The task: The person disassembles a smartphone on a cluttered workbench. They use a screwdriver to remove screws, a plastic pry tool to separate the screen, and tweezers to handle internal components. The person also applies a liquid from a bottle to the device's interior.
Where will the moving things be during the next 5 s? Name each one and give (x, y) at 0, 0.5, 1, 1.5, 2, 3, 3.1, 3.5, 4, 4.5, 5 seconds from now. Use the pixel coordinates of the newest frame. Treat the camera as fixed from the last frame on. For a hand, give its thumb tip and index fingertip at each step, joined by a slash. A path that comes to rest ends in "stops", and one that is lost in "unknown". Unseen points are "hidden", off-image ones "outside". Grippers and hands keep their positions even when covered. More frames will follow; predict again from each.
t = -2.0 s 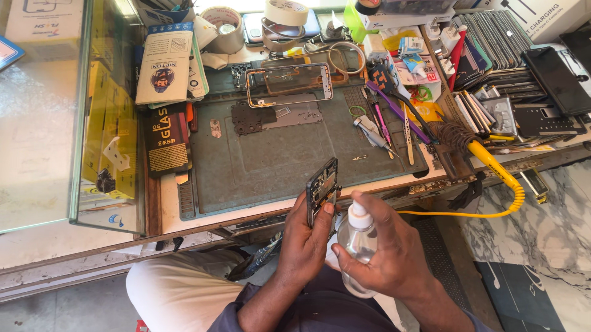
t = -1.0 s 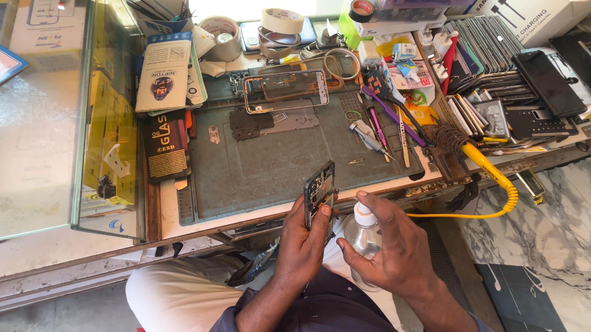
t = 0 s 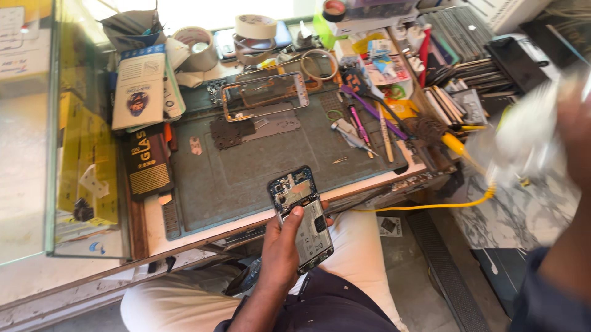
opened black smartphone: (301, 219) (298, 221) (302, 221) (293, 227) (297, 227) (311, 228) (310, 223) (315, 225) (314, 225) (293, 203) (300, 214)
clear plastic bottle with white nozzle: (522, 138) (509, 1) (473, 23) stops
purple toothbrush: (375, 112) (375, 112) (375, 112) (378, 65) (331, 207) (343, 200) (336, 201) (349, 201) (350, 180) (197, 289) (294, 201)
left hand: (296, 207)/(316, 201) (296, 206)/(310, 197) (302, 208)/(315, 202) (292, 212)/(306, 204) (300, 216)/(312, 213) (316, 219)/(323, 219) (316, 218)/(323, 220) (321, 218)/(329, 219) (319, 214)/(329, 211) (300, 207)/(307, 201) (298, 205)/(308, 210)
right hand: (511, 113)/(543, 87) outside (374, 104)/(373, 91) (384, 52)/(386, 48) (361, 205)/(352, 190) (350, 210)/(347, 202) (351, 210)/(348, 202) (357, 210)/(354, 200) (353, 188)/(354, 173) (249, 277)/(231, 250) (306, 212)/(286, 199)

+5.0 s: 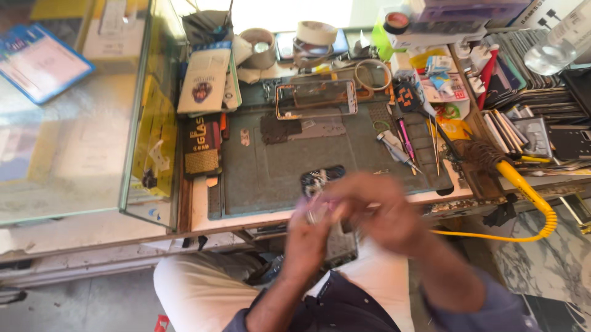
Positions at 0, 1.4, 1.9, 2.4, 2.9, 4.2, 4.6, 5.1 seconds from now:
opened black smartphone: (329, 217) (321, 215) (317, 216) (313, 213) (314, 216) (312, 215) (315, 214) (323, 215)
purple toothbrush: (334, 200) (349, 190) (340, 193) (344, 188) (351, 189) (376, 180) (357, 192) (373, 184)
left hand: (328, 207)/(337, 214) (326, 209)/(338, 206) (325, 208)/(332, 207) (321, 207)/(331, 203) (322, 209)/(332, 203) (316, 206)/(324, 194) (319, 205)/(327, 196) (329, 208)/(336, 203)
right hand: (339, 214)/(322, 198) (359, 197)/(350, 185) (349, 200)/(340, 188) (351, 196)/(345, 185) (357, 196)/(350, 183) (378, 188)/(374, 177) (370, 193)/(369, 183) (375, 191)/(374, 182)

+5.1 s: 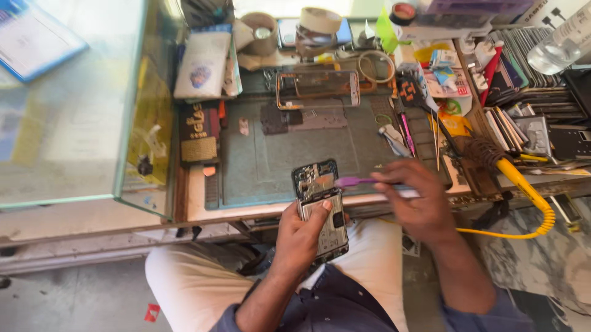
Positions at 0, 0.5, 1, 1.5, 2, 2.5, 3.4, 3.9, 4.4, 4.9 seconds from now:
opened black smartphone: (320, 210) (326, 217) (329, 218) (333, 221) (334, 222) (321, 218) (327, 221) (327, 220) (327, 220) (335, 216)
purple toothbrush: (373, 181) (362, 191) (358, 192) (344, 193) (340, 197) (426, 117) (423, 144) stops
left hand: (327, 203)/(334, 199) (335, 207)/(340, 200) (336, 209)/(341, 201) (340, 212)/(345, 200) (342, 211)/(346, 198) (326, 204)/(338, 196) (321, 210)/(323, 195) (319, 206)/(321, 190) (324, 204)/(325, 192) (329, 204)/(329, 192)
right hand: (374, 188)/(374, 179) (365, 198)/(361, 186) (360, 198)/(357, 188) (358, 196)/(353, 188) (360, 197)/(353, 190) (435, 136)/(433, 123) (333, 215)/(327, 194) (332, 214)/(328, 196) (336, 214)/(329, 197) (343, 210)/(338, 195)

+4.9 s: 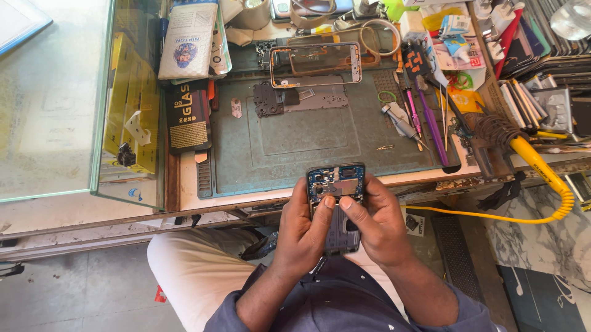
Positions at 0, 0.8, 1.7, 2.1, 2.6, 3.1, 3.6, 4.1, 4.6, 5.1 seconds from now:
opened black smartphone: (336, 209) (322, 209) (327, 210) (328, 210) (327, 212) (322, 198) (321, 221) (299, 155) (307, 142) (309, 145)
left hand: (330, 197)/(330, 183) (316, 193)/(319, 180) (322, 200)/(322, 188) (322, 201)/(321, 190) (321, 202)/(322, 191) (302, 201)/(311, 170) (296, 256)/(311, 190) (299, 138)/(283, 148) (307, 123)/(291, 125) (302, 124)/(292, 129)
right hand: (346, 202)/(340, 185) (350, 204)/(334, 183) (345, 201)/(336, 189) (344, 200)/(333, 188) (344, 199)/(333, 189) (318, 250)/(346, 173) (348, 268)/(323, 186) (341, 191)/(296, 140) (331, 172)/(298, 135) (337, 153)/(322, 143)

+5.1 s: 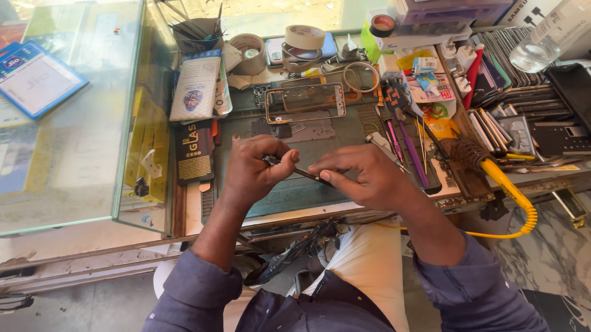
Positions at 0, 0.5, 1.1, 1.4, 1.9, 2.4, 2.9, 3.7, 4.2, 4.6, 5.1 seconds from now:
opened black smartphone: (302, 172) (310, 173) (306, 173) (290, 174) (303, 171) (316, 169) (325, 173) (329, 174) stops
left hand: (295, 154)/(287, 159) (305, 157)/(292, 161) (298, 156)/(290, 161) (266, 154)/(273, 167) (292, 153)/(285, 160) (315, 151)/(300, 157) (323, 150)/(306, 157) (329, 151)/(310, 155) stops
right hand: (327, 178)/(313, 170) (324, 179)/(321, 175) (323, 180)/(319, 174) (308, 187)/(300, 170) (327, 178)/(319, 171) (335, 177)/(332, 169) (339, 178)/(342, 171) (341, 179)/(346, 175) (343, 180)/(348, 175) stops

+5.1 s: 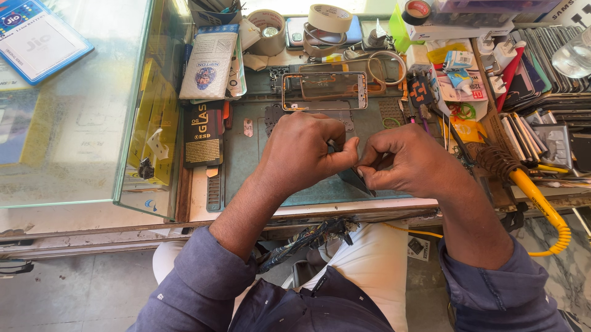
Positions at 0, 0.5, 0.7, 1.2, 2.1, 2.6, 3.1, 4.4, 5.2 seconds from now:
opened black smartphone: (349, 172) (349, 173) (348, 174) (347, 173) (340, 160) (328, 152) (328, 149) (328, 166) (308, 170)
left hand: (354, 145)/(332, 150) (356, 146)/(335, 149) (356, 145)/(335, 149) (356, 145)/(336, 148) (346, 126)/(321, 132) (311, 100)/(318, 125) (303, 98)/(319, 115) (331, 141)/(317, 144) (295, 199)/(280, 145)
right hand: (362, 178)/(369, 173) (363, 177)/(368, 174) (362, 177)/(369, 173) (362, 177)/(368, 173) (348, 182)/(348, 163) (342, 173)/(341, 161) (343, 172)/(342, 164) (340, 181)/(339, 169) (319, 196)/(317, 149)

